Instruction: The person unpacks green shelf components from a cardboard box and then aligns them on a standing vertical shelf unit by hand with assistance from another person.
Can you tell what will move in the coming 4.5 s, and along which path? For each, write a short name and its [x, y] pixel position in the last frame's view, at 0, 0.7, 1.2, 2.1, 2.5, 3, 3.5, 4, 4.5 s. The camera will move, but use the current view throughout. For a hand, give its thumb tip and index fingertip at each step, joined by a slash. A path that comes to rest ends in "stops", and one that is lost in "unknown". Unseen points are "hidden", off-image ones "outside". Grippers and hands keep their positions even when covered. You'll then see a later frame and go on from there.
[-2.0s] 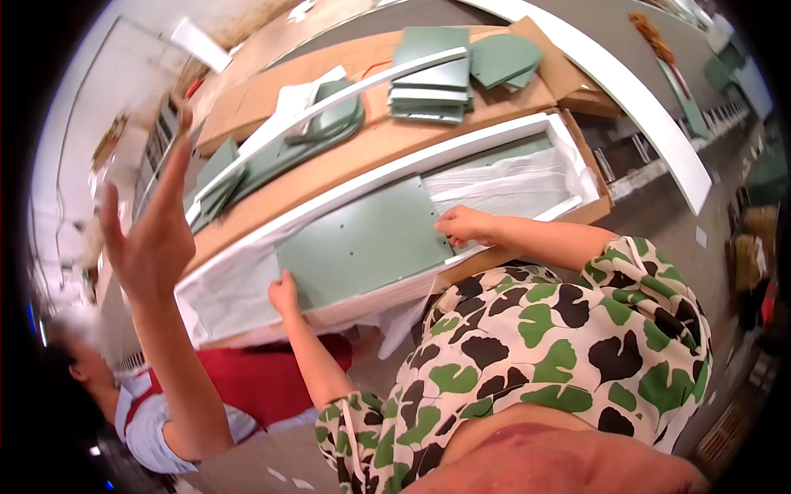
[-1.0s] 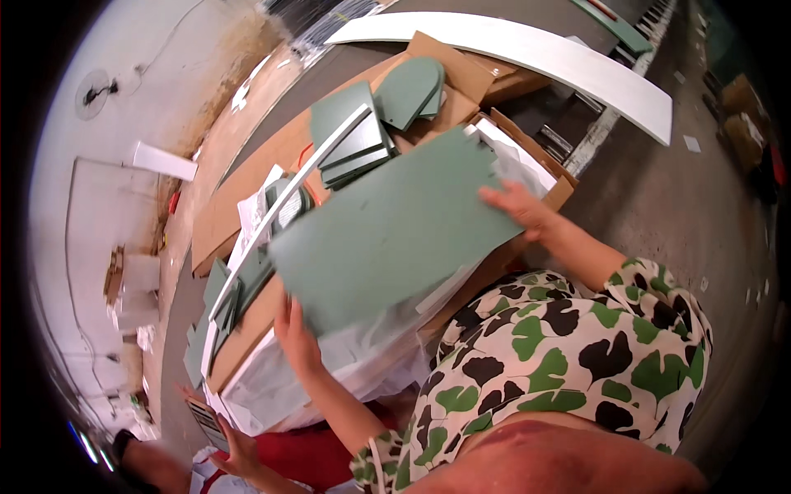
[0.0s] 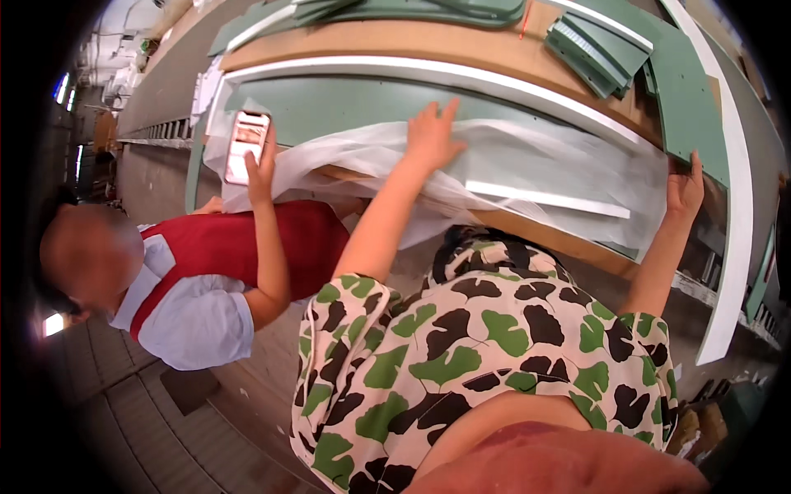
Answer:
large green panel with drilled holes: [686, 93] [672, 75] stops
translucent white foam wrapping sheet: [445, 161] [494, 200] [490, 222] [380, 229] [417, 270] [411, 310] [453, 304] [436, 285] [424, 276]
short white foam strip: [548, 200] [751, 165] [738, 173] [716, 184] [716, 184] [716, 184] [716, 184] hidden hidden
left hand: [461, 142]/[454, 102] [417, 239]/[443, 235] [487, 241]/[486, 197] [513, 257]/[525, 252] [533, 290]/[543, 280] [499, 311]/[511, 301] [436, 329]/[441, 305] [379, 274]/[380, 272] [373, 262]/[374, 253]
right hand: [692, 151]/[688, 140] [720, 194]/[718, 183] [717, 156]/[732, 147] [539, 259]/[538, 252] [572, 264]/[572, 257] [517, 323]/[511, 300] [475, 323]/[474, 315] [537, 316]/[540, 302] [490, 311]/[510, 290]

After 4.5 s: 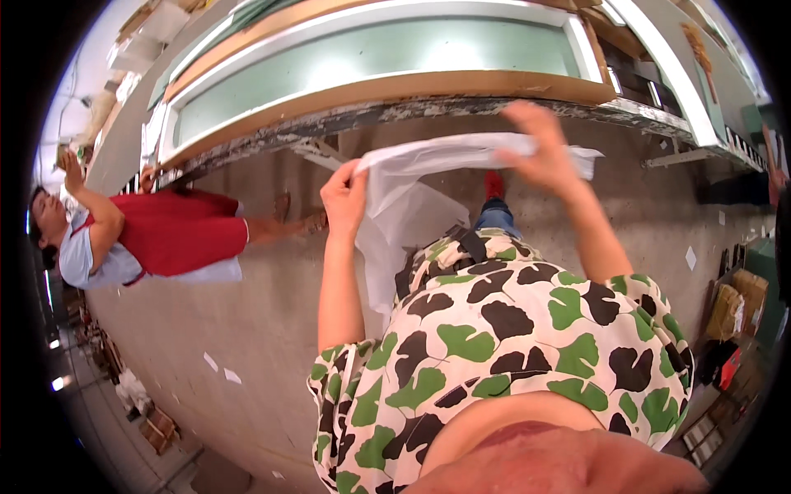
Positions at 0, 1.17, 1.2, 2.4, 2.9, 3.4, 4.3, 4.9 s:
translucent white foam wrapping sheet: [420, 173] [412, 223] [406, 223] [316, 139] [261, 72] [368, 172] [382, 213] [331, 171]
left hand: [363, 169]/[362, 164] [272, 266]/[268, 261] [272, 271]/[269, 266] [150, 211]/[145, 211] [135, 150]/[132, 153] [275, 252]/[273, 255] [247, 264]/[246, 262] [185, 198]/[175, 193]
right hand: [501, 151]/[507, 112] [564, 153]/[565, 148] [563, 154]/[566, 150] [626, 68]/[620, 44] [613, 59]/[613, 43] [572, 192]/[574, 190] [616, 176]/[618, 164] [633, 148]/[636, 139]

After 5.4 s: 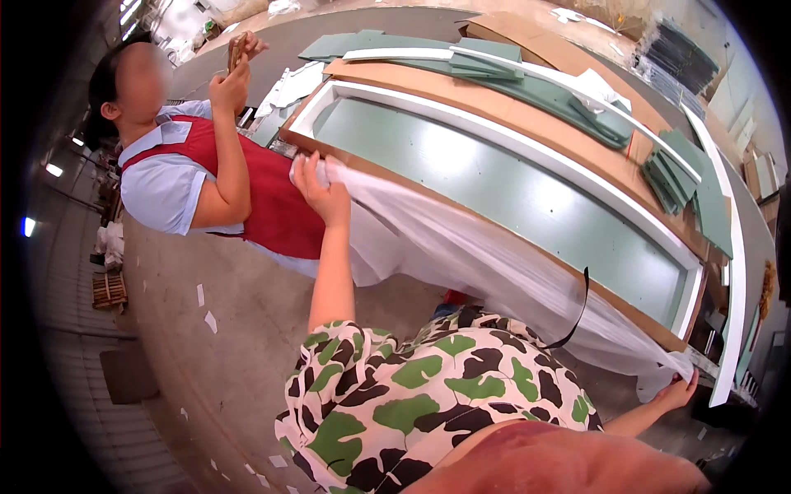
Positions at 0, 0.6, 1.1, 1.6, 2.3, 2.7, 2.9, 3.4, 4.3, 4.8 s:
translucent white foam wrapping sheet: [482, 259] [486, 282] [509, 300] [530, 329] [529, 344] [530, 338] [525, 335] [525, 333] [526, 337] [535, 350]
left hand: [329, 160]/[318, 155] [374, 284]/[370, 286] [406, 317]/[396, 311] [403, 340]/[395, 330] [418, 323]/[410, 309] [409, 330]/[402, 318] stops
right hand: [688, 373]/[694, 369] [651, 368]/[657, 363] [639, 376]/[644, 370] [631, 388]/[636, 384] [626, 399]/[632, 392] [631, 387]/[637, 380] stops

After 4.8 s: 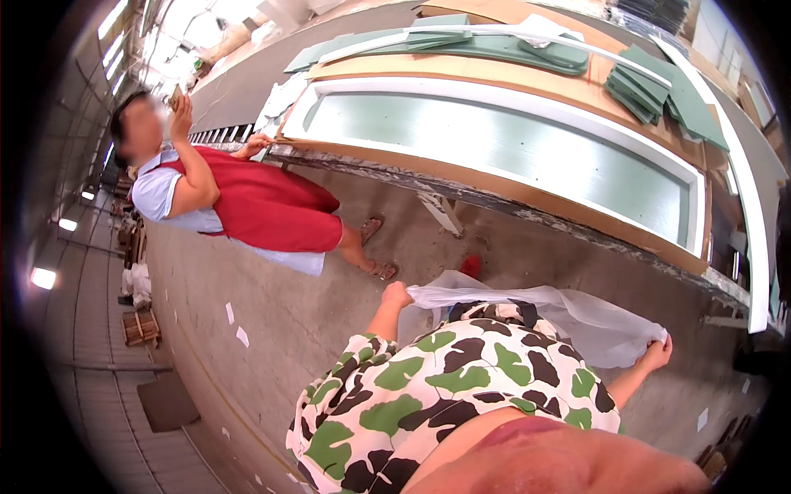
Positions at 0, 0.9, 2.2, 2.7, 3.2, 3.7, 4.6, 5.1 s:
translucent white foam wrapping sheet: [544, 306] [575, 307] [501, 188] [527, 224] [521, 251] [535, 235] [558, 172] [525, 174]
left hand: [411, 301]/[405, 292] [413, 257]/[402, 253] [314, 54]/[304, 43] [351, 118]/[335, 93] [312, 156]/[292, 168] [365, 151]/[339, 158] [520, 209]/[524, 162] [526, 238]/[519, 200]
right hand: [658, 340]/[665, 331] [653, 336]/[659, 332] [744, 265]/[752, 253] [701, 237]/[713, 220] [652, 268]/[670, 248] [683, 263]/[699, 265] [681, 249]/[688, 241] [691, 251]/[694, 247]

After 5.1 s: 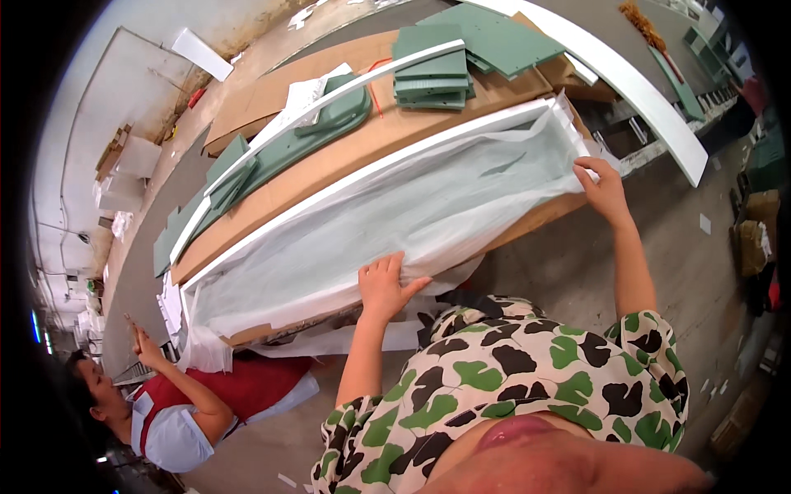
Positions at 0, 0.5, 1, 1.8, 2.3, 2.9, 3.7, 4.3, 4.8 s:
large green panel with drilled holes: [501, 41] [501, 41] [513, 25] outside [350, 240] [364, 275] [375, 254] [322, 280] [322, 280]
left hand: [426, 280]/[401, 255] [433, 295]/[405, 270] [421, 293]/[397, 272] [386, 285]/[365, 271] [344, 266]/[345, 242] [339, 311]/[337, 305] [288, 314]/[291, 303] [246, 306]/[251, 299] [267, 320]/[266, 319]
right hand: [578, 168]/[578, 160] [572, 68]/[560, 77] [546, 49]/[548, 48] [626, 40]/[630, 28] [497, 186]/[478, 185] [452, 231]/[446, 237] [445, 215]/[452, 221] [330, 232]/[339, 228] [250, 191]/[233, 180]

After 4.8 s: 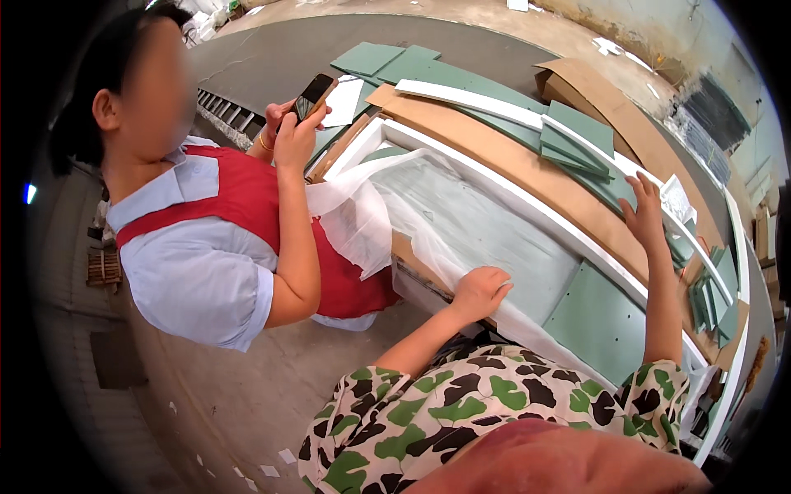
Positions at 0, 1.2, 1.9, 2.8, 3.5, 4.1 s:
long thin white foam strip: [661, 207] [672, 217] [694, 226] stops
small square green panel: [578, 136] [578, 136] [598, 146] [614, 206] [627, 286] [614, 273]
left hand: [509, 285]/[505, 281] [459, 265]/[460, 259] [555, 142]/[545, 135] [569, 164]/[579, 169] [613, 243]/[613, 253] [603, 243]/[600, 248]
right hand: [626, 201]/[630, 178] [634, 183]/[634, 170] [608, 181]/[616, 179] [635, 247]/[619, 234] [617, 318]/[612, 305] [596, 308]/[579, 296]

